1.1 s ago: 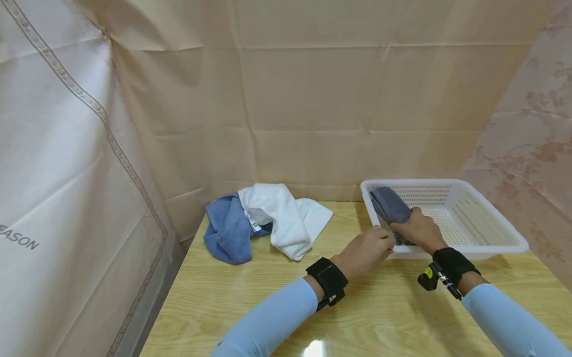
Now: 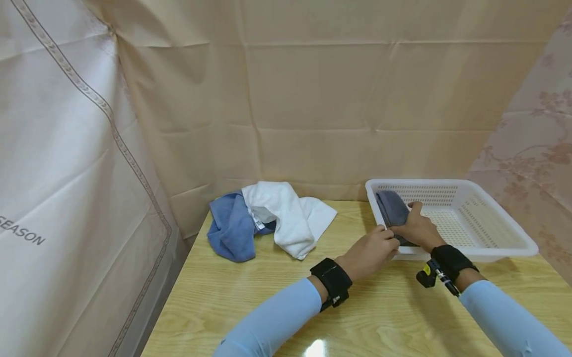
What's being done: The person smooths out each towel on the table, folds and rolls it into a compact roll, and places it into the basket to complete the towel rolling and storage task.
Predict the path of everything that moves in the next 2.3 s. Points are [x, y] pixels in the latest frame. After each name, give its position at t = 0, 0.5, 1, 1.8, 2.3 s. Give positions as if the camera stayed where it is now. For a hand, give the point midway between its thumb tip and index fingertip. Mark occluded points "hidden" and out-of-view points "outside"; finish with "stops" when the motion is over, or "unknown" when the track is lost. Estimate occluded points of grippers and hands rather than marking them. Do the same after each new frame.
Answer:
left hand: [398, 251] [398, 251] [398, 251] [395, 250] [295, 216]

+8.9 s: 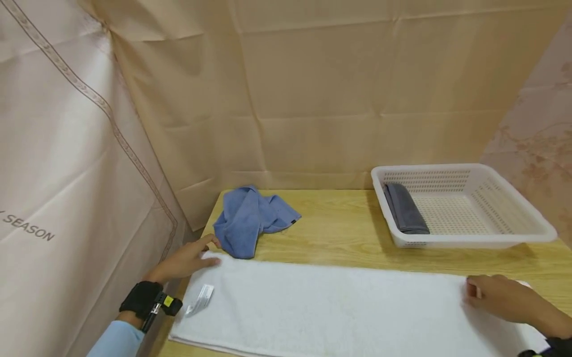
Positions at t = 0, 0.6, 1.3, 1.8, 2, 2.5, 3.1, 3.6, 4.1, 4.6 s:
white towel: [353, 310] [379, 310] [359, 305] [350, 296] [359, 301] [370, 307] [371, 307] [340, 305] [312, 287] [334, 268]
left hand: [222, 257] [293, 252] [288, 282] [266, 278] [268, 282] [285, 289] [282, 289] [268, 294] [256, 301] [311, 318]
right hand: [455, 294] [296, 271] [329, 244] [374, 239] [394, 247] [422, 258] [424, 270] [408, 286] [353, 257] [333, 218]

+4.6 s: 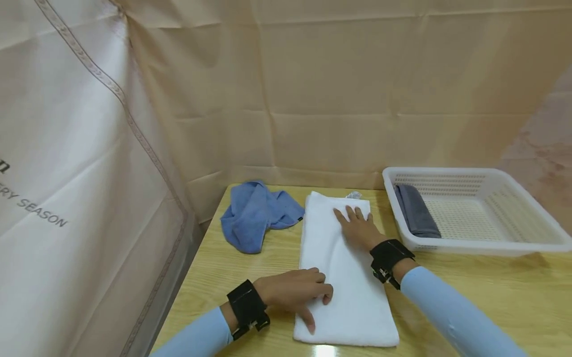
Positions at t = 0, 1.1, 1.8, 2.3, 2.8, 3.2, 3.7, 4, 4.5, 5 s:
white towel: [342, 268] [341, 267] [343, 260] [342, 258] [342, 257] [341, 253] [341, 250] stops
left hand: [318, 318] [305, 331] [314, 298] [314, 308] [311, 298] [314, 288] [313, 274] [313, 276] [315, 281] [314, 272]
right hand: [341, 218] [374, 341] [378, 302] [371, 306] [376, 308] [376, 293] [378, 277] [378, 283] [374, 290] [375, 279]

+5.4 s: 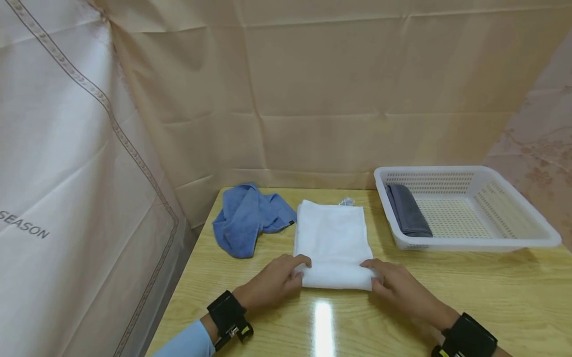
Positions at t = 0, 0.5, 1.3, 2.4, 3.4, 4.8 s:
right hand: [367, 273] [368, 270] [367, 277] [365, 261] [364, 271] [365, 267]

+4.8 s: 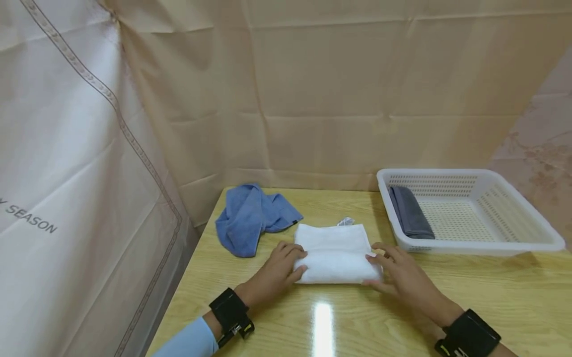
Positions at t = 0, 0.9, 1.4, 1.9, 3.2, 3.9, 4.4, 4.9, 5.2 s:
right hand: [367, 268] [367, 260] [363, 253] [361, 251] [356, 260] [339, 262] stops

